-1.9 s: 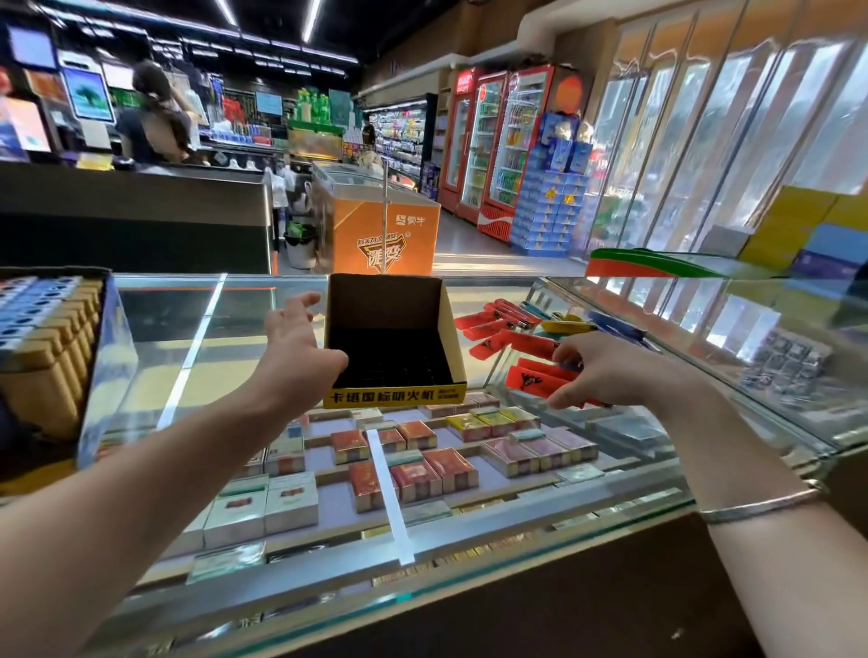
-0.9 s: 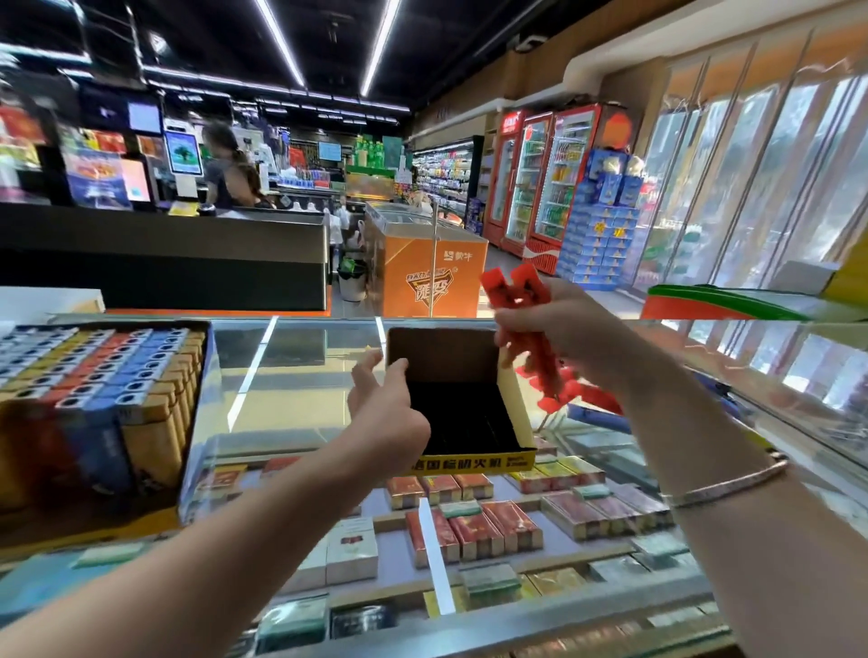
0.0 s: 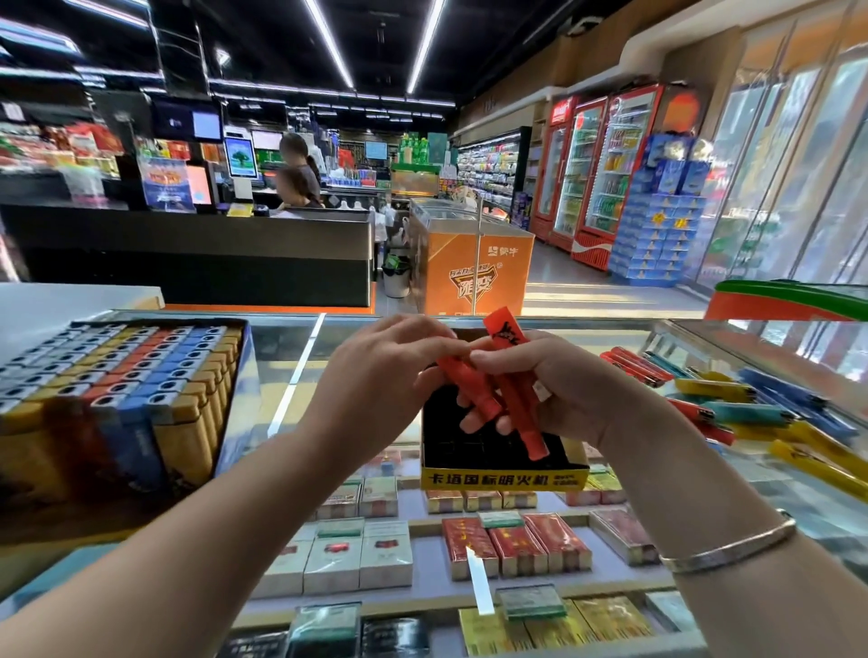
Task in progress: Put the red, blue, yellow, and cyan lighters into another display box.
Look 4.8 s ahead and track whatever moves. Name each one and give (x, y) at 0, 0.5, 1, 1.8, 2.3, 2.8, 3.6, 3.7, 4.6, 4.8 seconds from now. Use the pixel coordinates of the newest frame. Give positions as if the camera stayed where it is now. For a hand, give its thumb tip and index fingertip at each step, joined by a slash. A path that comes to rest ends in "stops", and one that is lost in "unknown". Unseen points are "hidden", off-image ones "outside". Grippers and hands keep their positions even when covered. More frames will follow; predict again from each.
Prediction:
yellow cardboard display box: (499, 434) (499, 434) (499, 434) (481, 422) (481, 422) (483, 424) (493, 432) stops
red lighter: (469, 384) (470, 358) (441, 361) (428, 366) (426, 363) (425, 360) hidden hidden hidden hidden
red lighter: (525, 419) (538, 390) (563, 375) hidden hidden hidden (508, 355) (479, 347) (433, 389) (446, 396)
red lighter: (509, 339) (531, 311) (565, 297) (539, 325) (536, 328) (534, 328) (560, 308) (547, 314) (563, 300) (560, 302)
left hand: (454, 371)/(466, 347) (486, 386)/(480, 373) (458, 358)/(439, 324) (443, 352)/(437, 332) (429, 343)/(434, 328) (422, 334)/(434, 322) (468, 354)/(468, 326) (492, 367)/(485, 333) (454, 365)/(450, 351) (470, 385)/(468, 362)
right hand: (465, 362)/(448, 363) (480, 321)/(472, 317) (523, 301)/(510, 293) (544, 351)/(524, 331) (540, 353)/(521, 331) (541, 352)/(521, 330) (511, 314)/(516, 288) (494, 310)/(499, 296) (526, 291)/(517, 303) (525, 297)/(517, 312)

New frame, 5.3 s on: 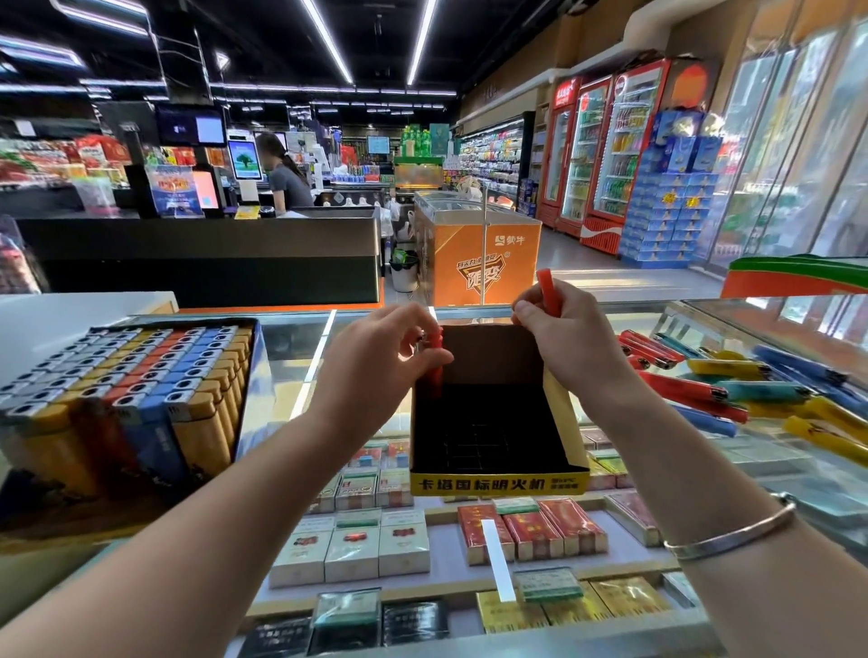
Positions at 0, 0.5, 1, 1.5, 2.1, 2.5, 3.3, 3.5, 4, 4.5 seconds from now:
yellow cardboard display box: (495, 411) (495, 411) (495, 411) (495, 411) (496, 412) (494, 412) (465, 414) (466, 415) (483, 416) (479, 417)
red lighter: (549, 294) (574, 274) (505, 330) (452, 319) (433, 368) (430, 368) (416, 369) (415, 369) (428, 359) (428, 360)
left hand: (448, 355)/(437, 338) (436, 340)/(443, 325) (515, 375)/(510, 332) (436, 312)/(433, 282) (441, 347)/(451, 323) (436, 336)/(448, 317) (427, 334)/(439, 321) (423, 337)/(438, 325) (433, 373)/(431, 303) (432, 367)/(434, 306)
right hand: (514, 294)/(508, 307) (532, 259)/(519, 282) (511, 267)/(445, 319) (540, 270)/(531, 275) (526, 290)/(517, 299) (516, 298)/(507, 310) (518, 327)/(499, 324) (532, 345)/(503, 327) (636, 341)/(623, 344) (658, 385)/(645, 390)

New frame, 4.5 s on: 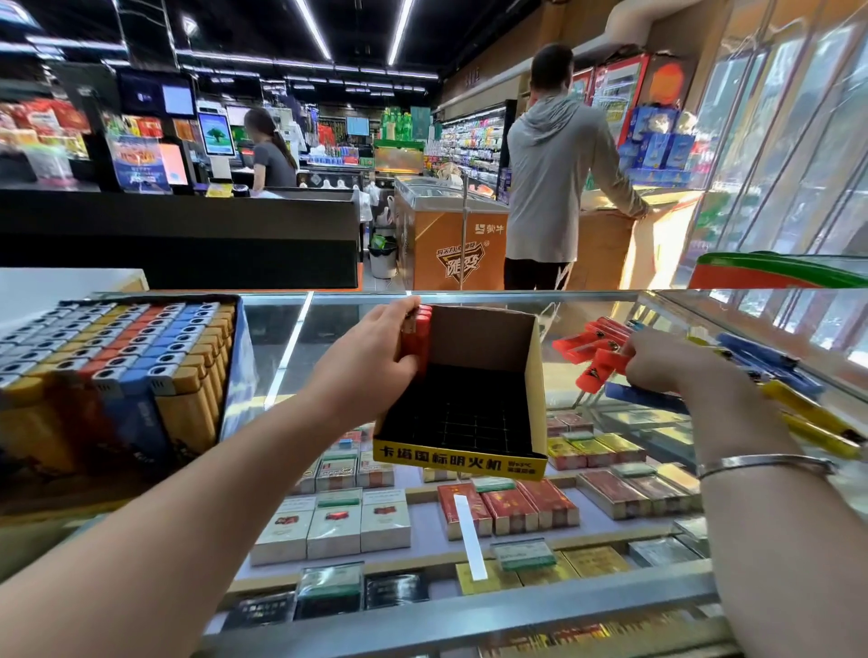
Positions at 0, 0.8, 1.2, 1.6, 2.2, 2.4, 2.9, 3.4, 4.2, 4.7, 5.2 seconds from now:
red lighter: (414, 341) (414, 341) (415, 340) (411, 338) (408, 347) (407, 351) (404, 361) hidden hidden hidden hidden
red lighter: (598, 374) (565, 376) (552, 355) (539, 291) (496, 284) (483, 287) (432, 301) (445, 332) (410, 371) stops
red lighter: hidden (571, 352) (573, 339) (576, 323) (529, 327) (521, 331) (546, 308) (551, 313) (529, 293) (528, 301) (506, 327)
red lighter: hidden hidden hidden (569, 271) (533, 262) (523, 268) (567, 246) (567, 258) (539, 275) (568, 260) (537, 268)
left hand: (418, 347)/(421, 288) (422, 349)/(420, 287) (436, 352)/(426, 295) (440, 347)/(420, 308) (491, 355)/(497, 311) (486, 328)/(477, 305) (409, 254)/(433, 229) (446, 316)/(461, 294) (428, 342)/(439, 329) (454, 333)/(448, 318) (480, 381)/(505, 321)
right hand: (631, 368)/(619, 373) (572, 390)/(566, 372) (539, 389)/(540, 374) (525, 298)/(530, 289) (482, 273)/(480, 293) (469, 283)/(474, 305) (505, 264)/(507, 262) (517, 271)/(519, 274) (497, 293)/(498, 297) (519, 240)/(519, 268) (487, 252)/(484, 281)

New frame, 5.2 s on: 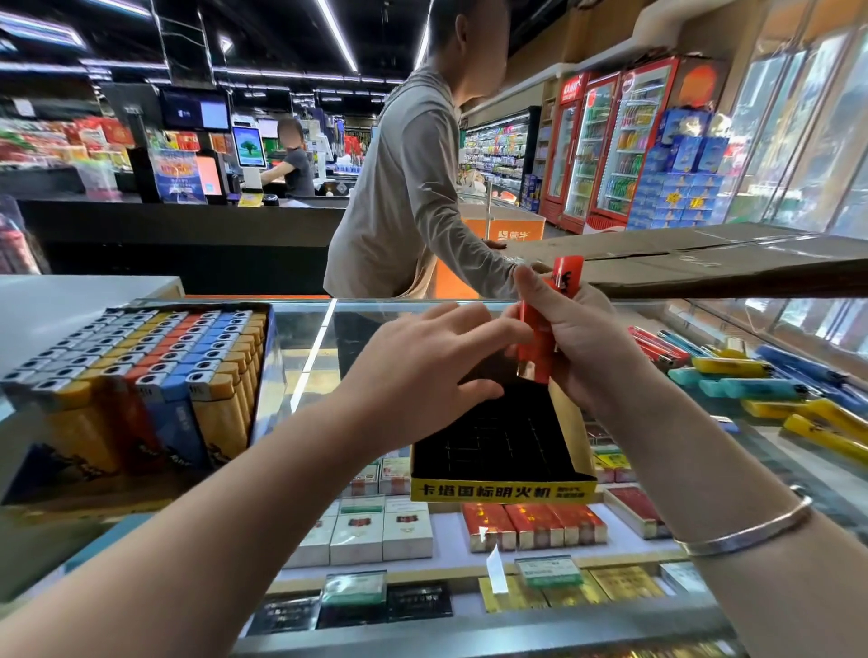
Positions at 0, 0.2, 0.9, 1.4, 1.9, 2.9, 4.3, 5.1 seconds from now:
red lighter: (534, 339) (523, 329) (462, 351) (434, 385) (431, 386) (431, 387) hidden hidden
red lighter: (566, 279) (564, 282) (584, 268) (556, 286) (552, 303) (467, 321) (441, 389) (441, 389)
left hand: (506, 393)/(532, 332) (507, 388)/(538, 348) (472, 318)/(481, 284) (456, 370)/(466, 354) (461, 373)/(459, 352) (445, 277)/(465, 258) (472, 388)/(484, 305) (478, 393)/(486, 322)
right hand: (514, 263)/(511, 292) (523, 263)/(514, 278) (546, 260)/(530, 273) (521, 282)/(509, 291) (550, 245)/(510, 305) (517, 277)/(505, 299) (547, 302)/(536, 296) (607, 371)/(596, 346)

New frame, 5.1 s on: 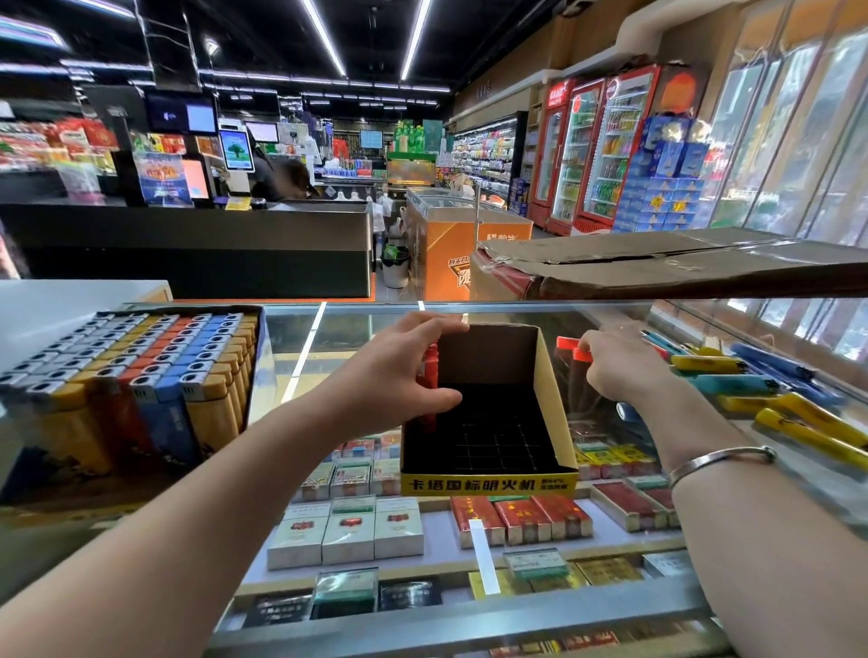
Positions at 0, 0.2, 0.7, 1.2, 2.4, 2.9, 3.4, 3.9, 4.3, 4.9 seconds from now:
blue lighter: (628, 411) hidden hidden hidden (579, 328) (499, 323) (451, 333) (448, 357) stops
red lighter: (571, 345) (569, 344) (569, 353) (579, 367) (619, 349) (538, 360) (567, 344) (560, 352) (552, 348) (550, 347)
red lighter: hidden hidden hidden hidden (627, 316) (561, 341) (590, 328) (582, 331) stops
left hand: (466, 391)/(474, 323) (466, 393)/(473, 323) (468, 392)/(476, 325) (467, 393)/(477, 327) (484, 391)/(479, 316) (499, 356)/(499, 322) (442, 313)/(468, 282) (450, 319)/(468, 315) stops
right hand: (591, 369)/(581, 346) (582, 367)/(581, 349) (574, 364)/(558, 343) (569, 386)/(573, 371) (560, 311)/(565, 294) (510, 293)/(514, 299) (537, 282)/(543, 282) (529, 286)/(532, 288) (538, 268)/(524, 283) (540, 264)/(529, 282)

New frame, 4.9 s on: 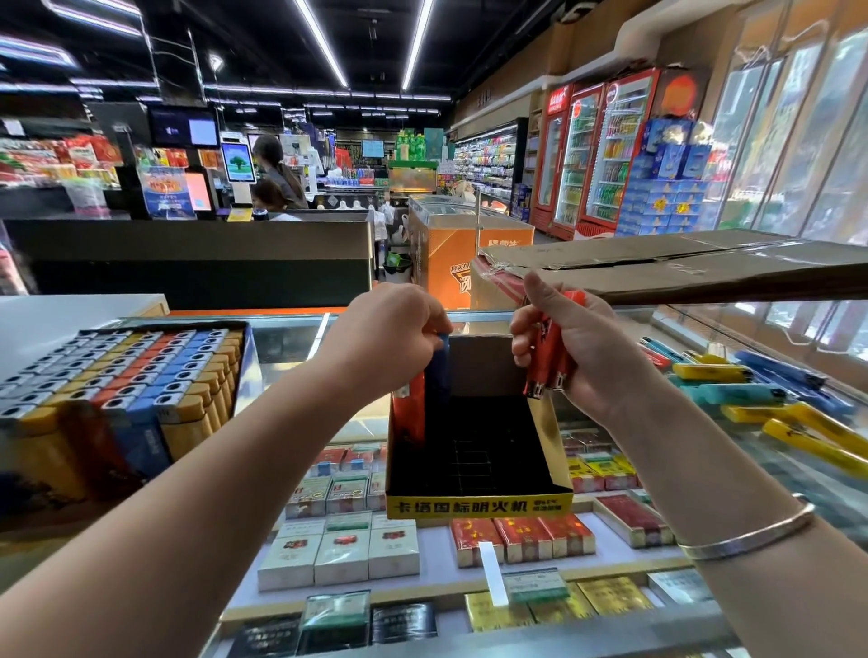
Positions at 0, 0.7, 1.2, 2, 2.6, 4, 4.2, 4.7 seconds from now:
red lighter: (541, 360) (531, 334) (487, 318) (401, 405) (407, 422) (400, 426) hidden hidden
red lighter: (567, 342) (555, 340) (548, 337) (540, 344) (539, 343) (433, 339) (417, 403) (408, 428)
left hand: (440, 329)/(459, 326) (491, 335)/(488, 334) (476, 309)/(480, 278) (422, 382)/(440, 357) (434, 404)/(436, 390) (413, 323)/(427, 275) (422, 382)/(440, 356) (423, 404)/(438, 393)
right hand: (528, 273)/(519, 292) (553, 255)/(531, 290) (503, 309)/(514, 293) (495, 302)/(492, 304) (522, 270)/(506, 307) (504, 296)/(504, 304) (487, 340)/(484, 338) (481, 344)/(478, 343)

